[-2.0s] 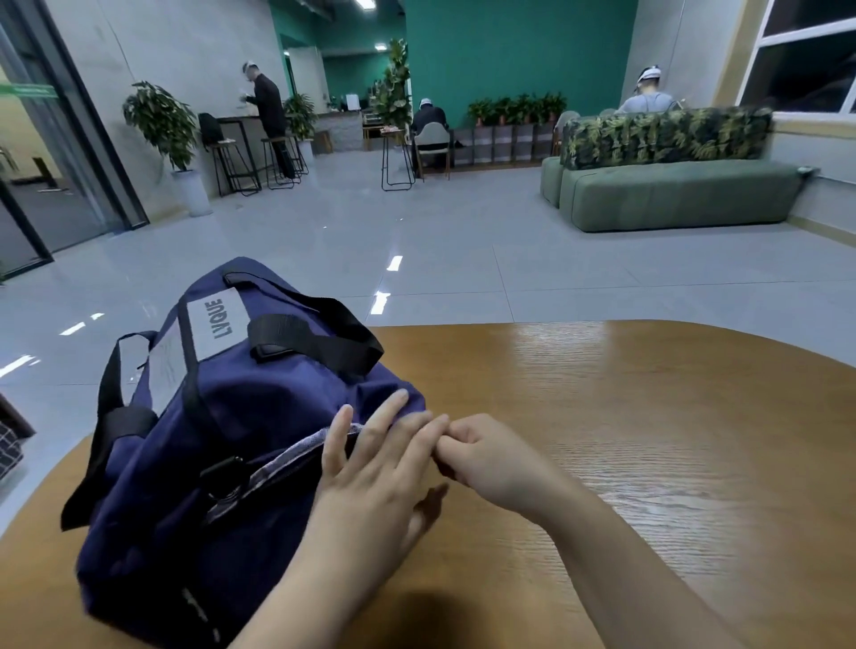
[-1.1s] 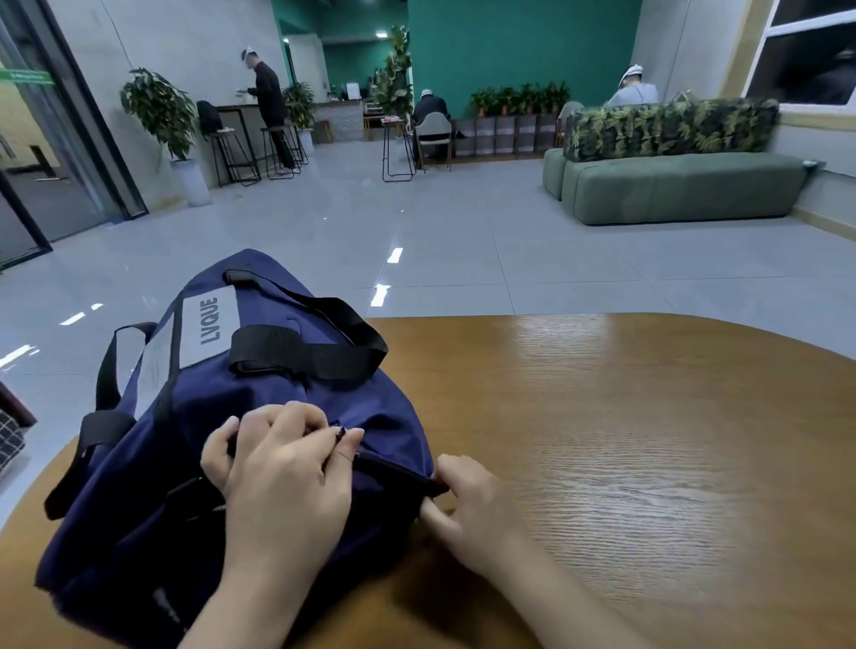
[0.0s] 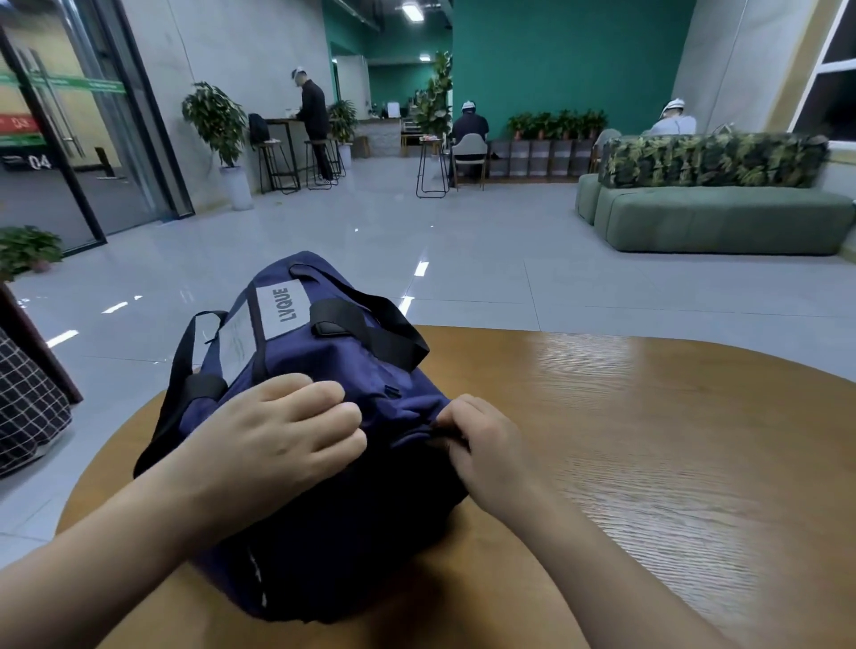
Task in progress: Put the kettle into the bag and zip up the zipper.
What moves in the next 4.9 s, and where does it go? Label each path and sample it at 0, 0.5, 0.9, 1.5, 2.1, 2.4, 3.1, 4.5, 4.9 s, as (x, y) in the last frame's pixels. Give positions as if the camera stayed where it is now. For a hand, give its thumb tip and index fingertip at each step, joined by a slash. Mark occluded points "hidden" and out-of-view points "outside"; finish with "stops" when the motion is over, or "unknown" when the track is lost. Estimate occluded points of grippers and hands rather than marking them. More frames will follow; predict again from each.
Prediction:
navy blue duffel bag: (314, 435) (304, 439) (310, 430) (321, 422) (332, 427) (339, 421) (397, 376) (427, 371) (493, 385)
left hand: (345, 421)/(346, 432) (316, 477)/(309, 470) (306, 465)/(304, 459) (289, 546)/(292, 536) (280, 531)/(284, 525) (316, 582)/(321, 587) (202, 418)/(194, 385) (304, 368)/(306, 375) (377, 429)/(380, 411)
right hand: (442, 435)/(433, 430) (399, 463)/(378, 444) (358, 446)/(357, 447) (386, 402)/(381, 392) (314, 433)/(325, 443) (314, 389)/(323, 400) (514, 366)/(501, 360) (364, 439)/(360, 412) (505, 350)/(496, 319)

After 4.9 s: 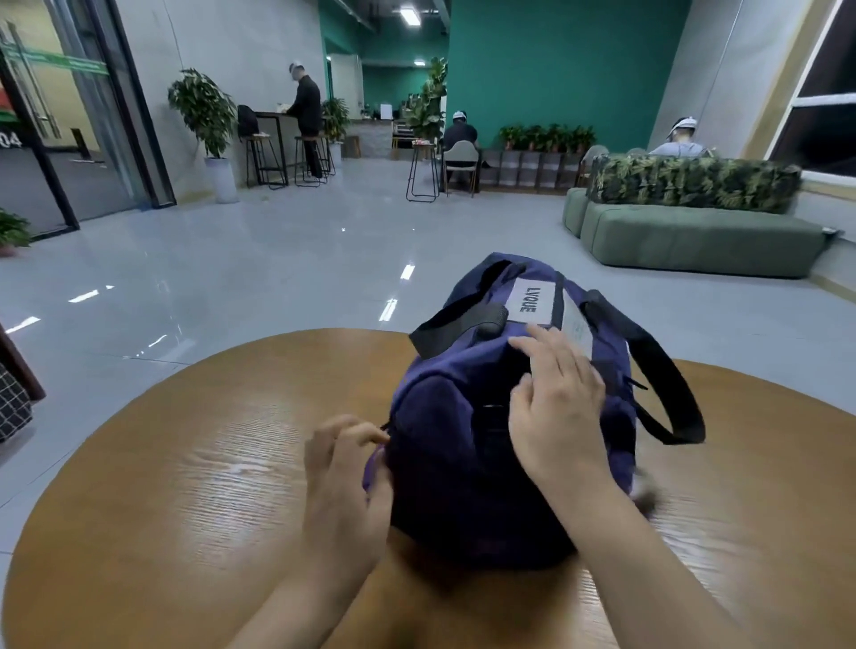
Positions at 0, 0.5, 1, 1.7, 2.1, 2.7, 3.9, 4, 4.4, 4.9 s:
navy blue duffel bag: (511, 408) (525, 417) (534, 420) (540, 420) (545, 429) (549, 428) (507, 446) (505, 451) (496, 443) (517, 426)
left hand: (386, 450)/(390, 432) (399, 420)/(384, 462) (425, 413)/(414, 446) (466, 451)/(478, 448) (496, 446)/(475, 465) (497, 464)/(467, 470) (516, 464)/(543, 452) (428, 401)/(450, 391) (381, 324)/(361, 321) (361, 328)/(357, 349)
right hand: (524, 371)/(513, 338) (442, 383)/(462, 382) (460, 350)/(475, 349) (461, 459)/(460, 448) (491, 470)/(500, 467) (508, 472)/(512, 477) (673, 380)/(659, 353) (621, 375)/(615, 356) (590, 397)/(575, 370) (639, 369)/(630, 366)

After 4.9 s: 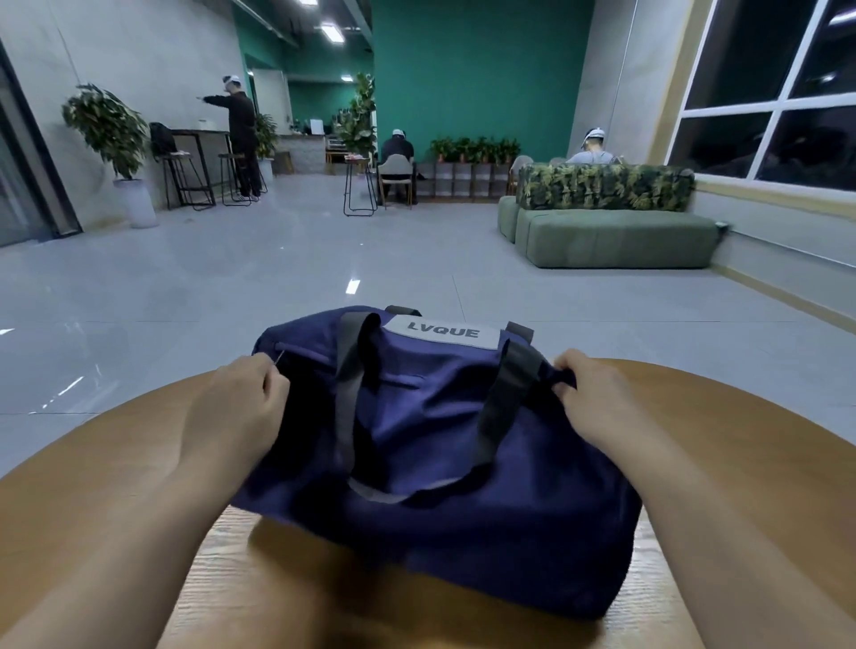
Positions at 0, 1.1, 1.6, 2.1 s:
navy blue duffel bag: (441, 455) (456, 448) (442, 461) (413, 497)
left hand: (266, 368)/(262, 392) (295, 387)/(311, 405) (248, 397)/(252, 386) (186, 434)/(197, 411)
right hand: (556, 380)/(546, 379) (298, 382)/(303, 372) (404, 378)/(402, 343) (512, 377)/(522, 343)

